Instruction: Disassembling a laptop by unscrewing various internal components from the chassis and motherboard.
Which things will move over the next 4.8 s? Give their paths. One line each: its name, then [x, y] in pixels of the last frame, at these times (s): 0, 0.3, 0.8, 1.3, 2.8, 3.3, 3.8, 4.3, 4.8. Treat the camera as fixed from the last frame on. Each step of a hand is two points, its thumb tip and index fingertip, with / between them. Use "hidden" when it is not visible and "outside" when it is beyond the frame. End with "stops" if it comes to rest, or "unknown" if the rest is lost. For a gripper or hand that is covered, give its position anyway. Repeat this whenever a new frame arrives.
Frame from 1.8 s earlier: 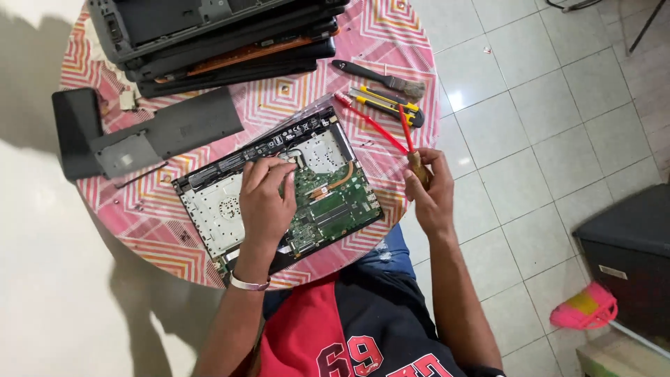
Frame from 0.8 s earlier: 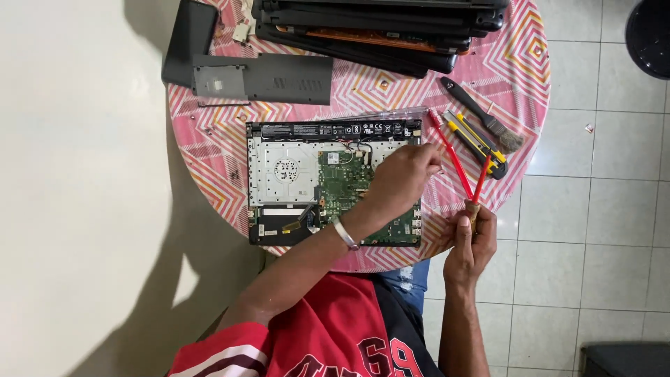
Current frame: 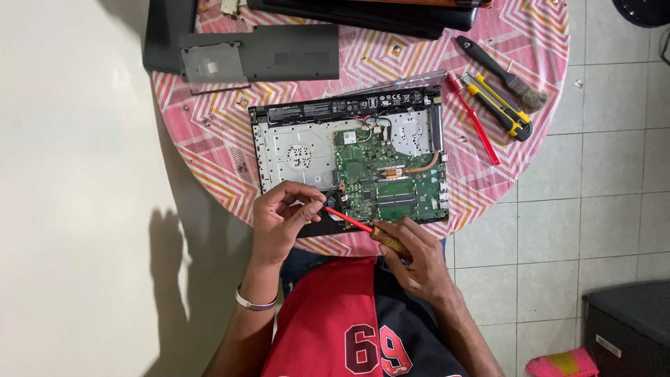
red and yellow screwdriver: [379, 235] [395, 227] [405, 224] [429, 222] [449, 150] [445, 149] [444, 149] [431, 131] [431, 118]
tiny screw: [321, 206] [337, 193] [349, 192] [367, 194] [393, 146] [392, 145] [392, 144] hidden hidden
left hand: [322, 203]/[319, 196] [334, 192]/[332, 183] [347, 192]/[341, 184] [364, 197]/[364, 187] [381, 158]/[388, 150] [382, 154]/[389, 147] [381, 155]/[389, 148] [411, 146]/[412, 126] [420, 147]/[423, 115]
right hand: [381, 244]/[373, 224] [395, 235]/[388, 214] [408, 233]/[400, 212] [434, 228]/[429, 208] [450, 151]/[472, 144] [443, 149]/[465, 143] [442, 147]/[463, 141] [397, 131]/[431, 120] [415, 121]/[443, 108]

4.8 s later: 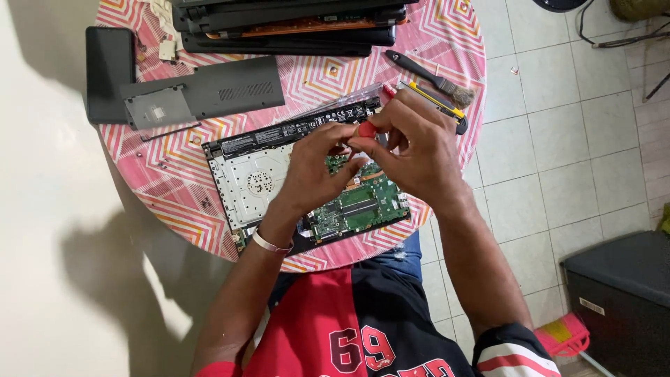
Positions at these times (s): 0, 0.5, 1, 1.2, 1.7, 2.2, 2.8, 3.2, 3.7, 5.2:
red and yellow screwdriver: [363, 133] [358, 144] [371, 154] [366, 156] [363, 151] [380, 145] [387, 144] [380, 147] [455, 138] [427, 146]
left hand: [364, 158]/[361, 129] [362, 153]/[360, 133] [363, 161]/[356, 103] [366, 165]/[357, 95] [362, 160]/[341, 87] [371, 166]/[369, 100] [374, 164]/[374, 99] [358, 166]/[370, 106] [336, 159]/[345, 155] [282, 160]/[281, 162]
right hand: [350, 138]/[371, 122] [337, 150]/[361, 140] [345, 155]/[366, 136] [354, 162]/[354, 149] [354, 152]/[359, 141] [358, 144]/[379, 138] [363, 146]/[386, 140] [357, 141]/[383, 146] [454, 134]/[472, 132] [419, 156]/[423, 147]

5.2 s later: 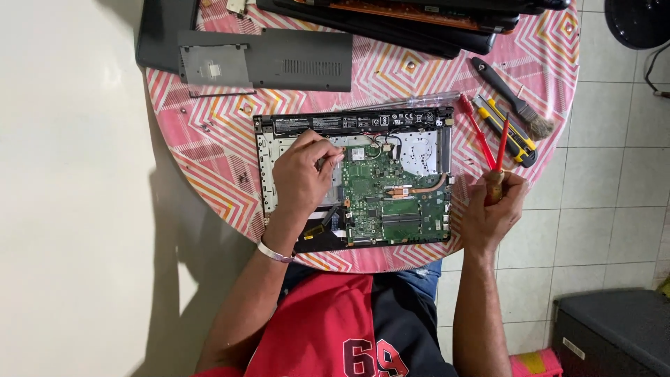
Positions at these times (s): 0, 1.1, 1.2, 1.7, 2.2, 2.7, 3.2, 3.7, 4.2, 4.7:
red and yellow screwdriver: [495, 176] [504, 190] [487, 216] [437, 256] [438, 240] [442, 251] [438, 247] [501, 186] [501, 172] [456, 219]
tiny screw: hidden hidden hidden [393, 224] [375, 199] [371, 210] [365, 208] [378, 200] [342, 190] [414, 231]
left hand: [338, 154]/[338, 156] [339, 151]/[342, 148] [351, 169]/[354, 167] [394, 227]/[392, 224] [371, 211]/[373, 210] [364, 204]/[367, 204] [361, 203]/[362, 204] [375, 193]/[374, 198] [337, 186]/[336, 189] [410, 233]/[409, 227]
right hand: [482, 183]/[491, 176] [480, 177]/[488, 180] [456, 191]/[469, 207] [395, 225]/[422, 244] [443, 247]/[442, 234] [452, 255]/[446, 245] [447, 248]/[435, 239] [486, 189]/[496, 180] [480, 169]/[489, 164] [425, 223]/[440, 217]

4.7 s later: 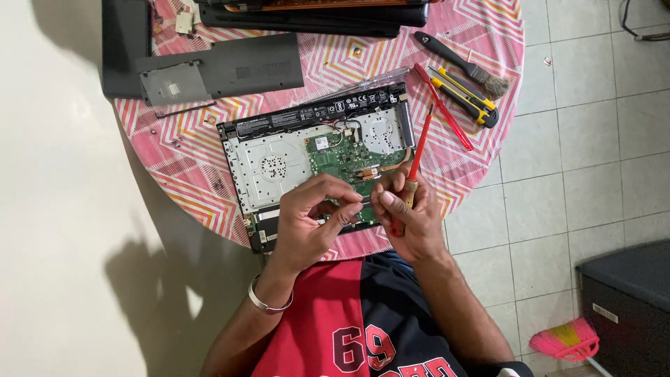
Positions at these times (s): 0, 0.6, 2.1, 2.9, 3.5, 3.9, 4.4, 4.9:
red and yellow screwdriver: [410, 185] [423, 181] [355, 225] [367, 238] [390, 259] [408, 257] [434, 256] [413, 243]
tiny screw: [364, 201] [339, 192] [298, 186] [309, 215] [331, 242] [358, 244] [380, 234] [349, 225]
left hand: [361, 203]/[359, 198] [332, 196]/[334, 191] [294, 181]/[298, 179] [305, 213]/[306, 208] [326, 238]/[329, 240] [350, 240]/[358, 242] [375, 231]/[378, 234] [345, 223]/[344, 225]
right hand: [381, 194]/[396, 186] [380, 188]/[408, 185] [353, 233]/[346, 214] [368, 243]/[354, 230] [393, 266]/[377, 256] [415, 264]/[404, 258] [435, 265]/[420, 246] [422, 253]/[421, 226]

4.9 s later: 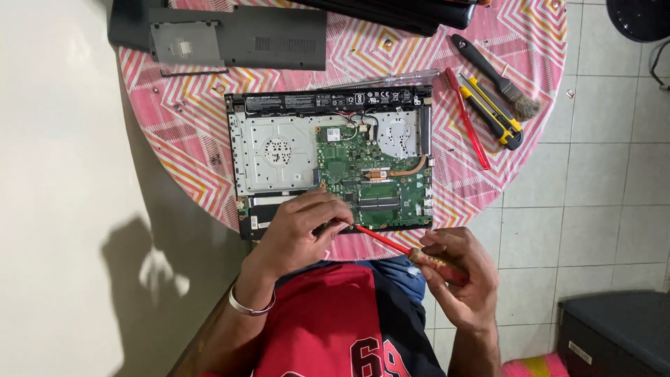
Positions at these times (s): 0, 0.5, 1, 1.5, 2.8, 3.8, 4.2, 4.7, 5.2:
red and yellow screwdriver: [417, 256] [397, 175] [370, 125] [373, 136] [385, 154] [346, 134] [335, 135] [318, 103] [333, 97]
tiny screw: [352, 224] [329, 150] [321, 124] [308, 116] [322, 130] hidden hidden hidden hidden
left hand: [348, 221]/[347, 223] [324, 149]/[328, 146] [315, 123]/[318, 119] [304, 112]/[298, 110] [319, 130]/[313, 132] [314, 131]/[321, 118] [315, 132]/[319, 114] [304, 129]/[311, 114] [313, 132]/[318, 122]
right hand: [425, 268]/[428, 239] [417, 187]/[439, 172] [384, 133]/[400, 108] [399, 150]/[417, 133] [404, 167]/[418, 153] [355, 135]/[349, 119] [336, 138]/[330, 124] [300, 107]/[300, 79] [302, 99]/[334, 84]

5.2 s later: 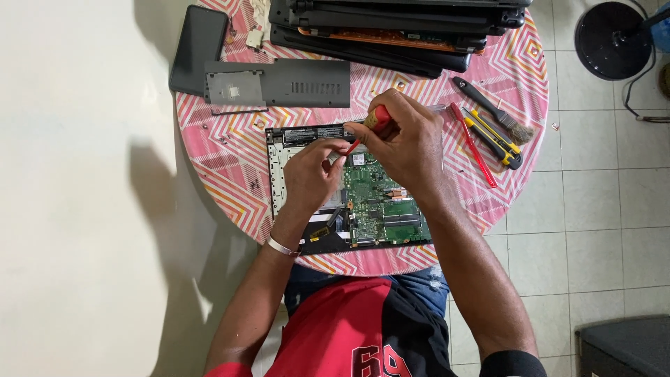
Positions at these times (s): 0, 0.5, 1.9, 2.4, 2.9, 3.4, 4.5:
red and yellow screwdriver: [371, 123] [356, 128] [348, 139] [355, 134] [357, 132] [364, 130] [368, 130]
left hand: [342, 157]/[347, 148] [346, 151]/[349, 147] [349, 149]/[352, 138] [348, 153]/[352, 97] [369, 162]/[344, 97] [358, 147]/[346, 92] [374, 157]/[356, 86]
right hand: [346, 125]/[370, 113] [349, 124]/[345, 106] [349, 131]/[339, 127] [336, 141]/[340, 124] [325, 144]/[365, 133] [329, 130]/[381, 129] [350, 126]/[375, 134]

